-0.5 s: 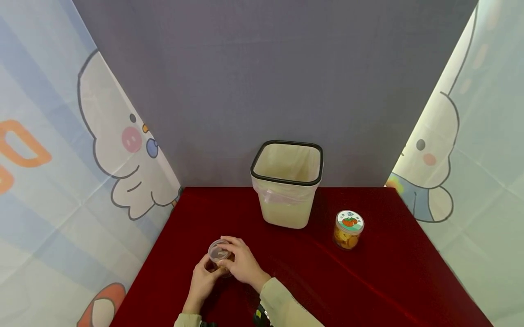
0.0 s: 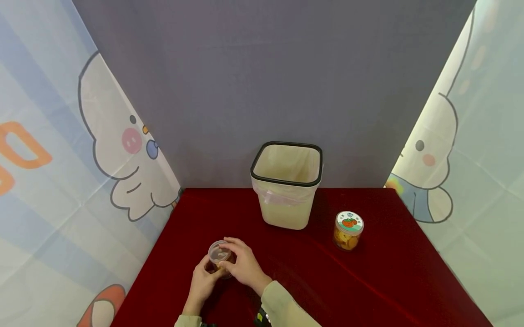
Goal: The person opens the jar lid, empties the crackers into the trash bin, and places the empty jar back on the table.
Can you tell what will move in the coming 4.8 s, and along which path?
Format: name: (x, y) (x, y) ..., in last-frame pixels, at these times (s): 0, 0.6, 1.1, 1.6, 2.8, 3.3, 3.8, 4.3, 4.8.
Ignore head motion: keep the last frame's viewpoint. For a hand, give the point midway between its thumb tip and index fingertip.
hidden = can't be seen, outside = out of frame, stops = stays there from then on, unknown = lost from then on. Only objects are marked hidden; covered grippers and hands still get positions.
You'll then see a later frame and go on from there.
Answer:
round translucent jar lid: (219, 252) (219, 251) (219, 251) (219, 251) (219, 251) (219, 251) (220, 250) (221, 248) (233, 246)
right hand: (214, 260) (209, 263) (212, 263) (213, 262) (217, 260) (211, 257) (211, 256) (214, 255) (227, 258)

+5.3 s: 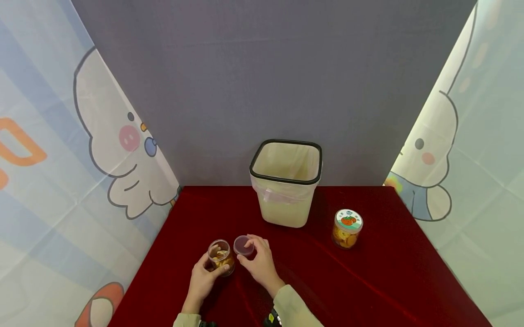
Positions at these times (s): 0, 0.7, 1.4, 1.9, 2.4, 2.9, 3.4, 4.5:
small clear plastic jar: (221, 258) (221, 258) (221, 258) (221, 258) (221, 257) (223, 257) (223, 246) (223, 228)
round translucent jar lid: (244, 245) (268, 252) (304, 261) (321, 269) stops
bunch of golden crackers: (222, 260) (222, 260) (221, 260) (221, 260) (222, 259) (223, 260) (223, 250) (223, 234)
left hand: (220, 262) (221, 261) (221, 263) (221, 261) (220, 262) (222, 260) (221, 248) (223, 230)
right hand: (239, 258) (263, 264) (301, 273) (319, 282) (319, 280) (322, 280) (323, 278) (325, 277)

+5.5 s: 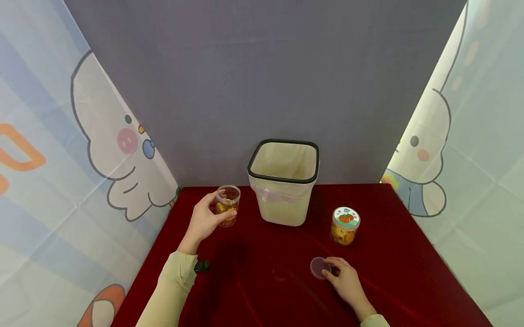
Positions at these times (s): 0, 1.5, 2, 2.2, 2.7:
small clear plastic jar: (228, 205) (234, 198) (235, 192) (236, 187) (236, 177)
bunch of golden crackers: (227, 210) (233, 204) (233, 196) (233, 191) (232, 182)
left hand: (228, 204) (236, 197) (237, 188) (237, 183) (237, 174)

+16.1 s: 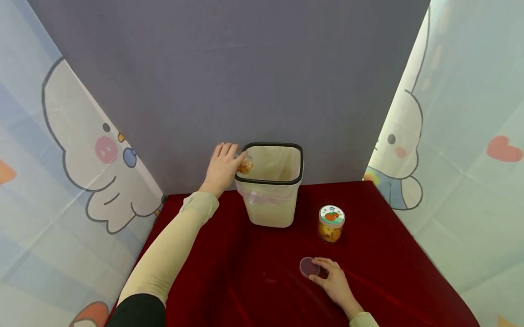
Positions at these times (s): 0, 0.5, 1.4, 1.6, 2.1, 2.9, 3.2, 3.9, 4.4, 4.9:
small clear plastic jar: (243, 163) (242, 161) (235, 162) (232, 166) (226, 176) (224, 206) (228, 220) (239, 244) (244, 251) (246, 255)
left hand: (237, 158) (235, 155) (234, 162) (231, 166) (225, 177) (224, 208) (229, 222) (240, 247) (245, 254) (247, 258)

